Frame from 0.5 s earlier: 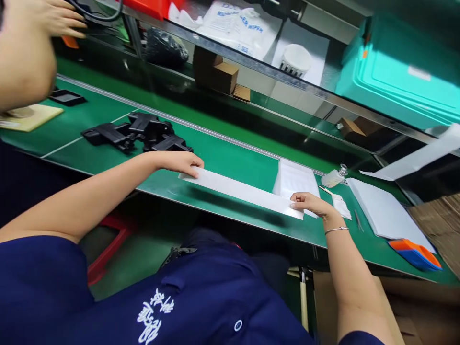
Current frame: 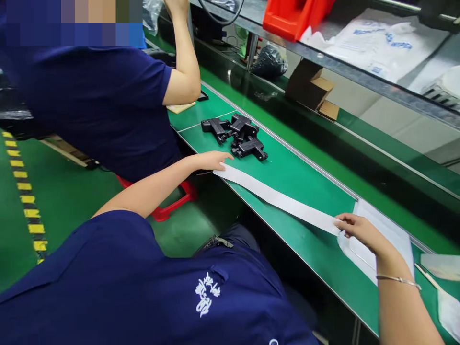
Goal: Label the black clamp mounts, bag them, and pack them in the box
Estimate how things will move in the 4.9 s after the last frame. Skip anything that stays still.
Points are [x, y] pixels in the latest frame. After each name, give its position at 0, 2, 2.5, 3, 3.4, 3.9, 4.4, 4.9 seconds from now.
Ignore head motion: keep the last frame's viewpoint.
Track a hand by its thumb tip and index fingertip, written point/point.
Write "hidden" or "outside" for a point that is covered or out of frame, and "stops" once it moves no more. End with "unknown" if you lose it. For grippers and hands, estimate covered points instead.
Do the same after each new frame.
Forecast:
roll of black-and-white labels: [446, 93] [446, 93] outside [320, 200] [313, 216] [340, 213] [338, 200] [336, 200]
right hand: [330, 221]/[333, 224] [378, 138]/[379, 131] outside [327, 199]/[319, 202] [325, 220]/[319, 217] [376, 215]/[369, 216] [366, 211]/[363, 217] [364, 208]/[361, 214]

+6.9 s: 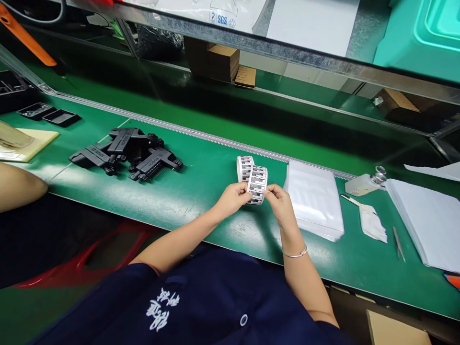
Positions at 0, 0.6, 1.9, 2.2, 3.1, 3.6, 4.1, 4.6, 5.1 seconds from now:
roll of black-and-white labels: [249, 176] [249, 173] [247, 179] [245, 179] [243, 180] [246, 168] stops
left hand: [252, 195]/[253, 195] [252, 195]/[251, 197] [253, 196]/[251, 199] [256, 196]/[255, 189] [270, 202]/[267, 203] [270, 201]/[262, 203] [262, 201]/[262, 198] [252, 201]/[262, 197] [252, 205]/[257, 202]
right hand: [264, 191]/[264, 195] [265, 191]/[264, 193] [267, 197]/[264, 192] [258, 199]/[256, 196] [340, 161]/[336, 160] [349, 144]/[342, 145] [349, 147]/[344, 147] [321, 182]/[322, 174] [262, 205]/[260, 206]

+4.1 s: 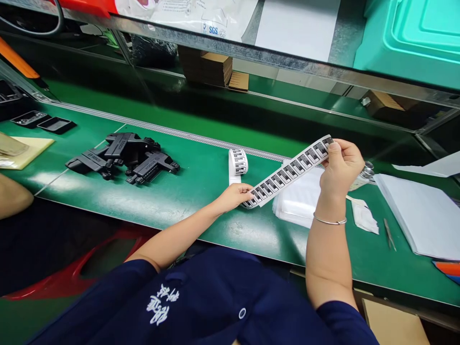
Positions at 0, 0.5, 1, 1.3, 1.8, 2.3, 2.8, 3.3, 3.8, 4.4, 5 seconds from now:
roll of black-and-white labels: [238, 163] [238, 166] [238, 167] [241, 165] [255, 171] [256, 172] [256, 172] [256, 172] [255, 172] [256, 172] [261, 174]
left hand: [257, 198]/[257, 195] [248, 199]/[257, 195] [248, 203]/[253, 200] [250, 205]/[249, 206] [243, 201]/[245, 203] [223, 210]/[228, 214] [221, 212]/[226, 214] [222, 212]/[224, 216] [232, 203]/[231, 209] [235, 205]/[235, 211] [236, 199]/[234, 204]
right hand: [334, 142]/[330, 143] [311, 177]/[312, 170] [258, 202]/[256, 204] [260, 208]/[254, 207] [270, 211]/[267, 205] [291, 227]/[285, 222] [290, 230]/[286, 227] [289, 231]/[285, 231] [302, 222]/[299, 218] [309, 222]/[309, 216] [318, 225]/[316, 215]

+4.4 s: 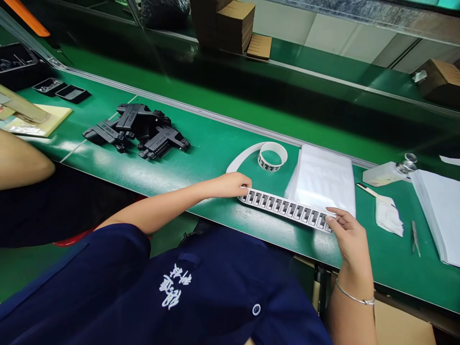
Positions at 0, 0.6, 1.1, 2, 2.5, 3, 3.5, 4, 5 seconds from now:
roll of black-and-white labels: [272, 156] [277, 159] [280, 159] [281, 157] [282, 157] [282, 159] [276, 157] stops
left hand: [245, 190]/[245, 195] [247, 183]/[244, 189] [250, 186]/[245, 189] [288, 193]/[282, 199] [288, 196]/[282, 202] [291, 197]/[288, 198] [264, 191]/[261, 195] [261, 191]/[264, 196] [262, 192]/[265, 197]
right hand: [325, 216]/[325, 209] [336, 220]/[334, 209] [340, 220]/[339, 208] [292, 206]/[288, 208] [287, 204]/[283, 209] [299, 204]/[293, 204] [344, 215]/[340, 216] [351, 219]/[348, 220] [313, 210]/[315, 200]

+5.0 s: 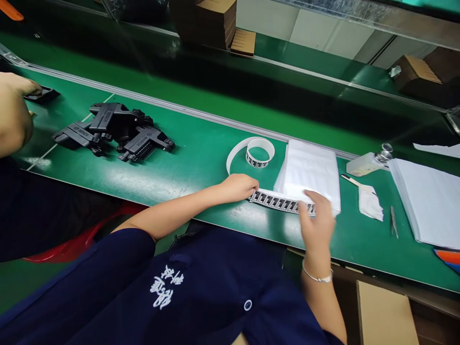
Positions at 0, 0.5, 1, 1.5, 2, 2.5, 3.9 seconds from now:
short strip of printed labels: hidden hidden hidden hidden hidden [290, 208] [293, 221]
left hand: [251, 189]/[254, 193] [253, 188]/[252, 194] [254, 186]/[254, 191] [256, 183]/[258, 188] [256, 185]/[256, 189] [255, 187]/[256, 190] [259, 165]/[268, 158]
right hand: [299, 203]/[302, 193] [260, 189]/[259, 195] [261, 187]/[259, 194] [263, 186]/[261, 194] [264, 186]/[262, 191] [264, 189]/[263, 192] [314, 234]/[313, 231]

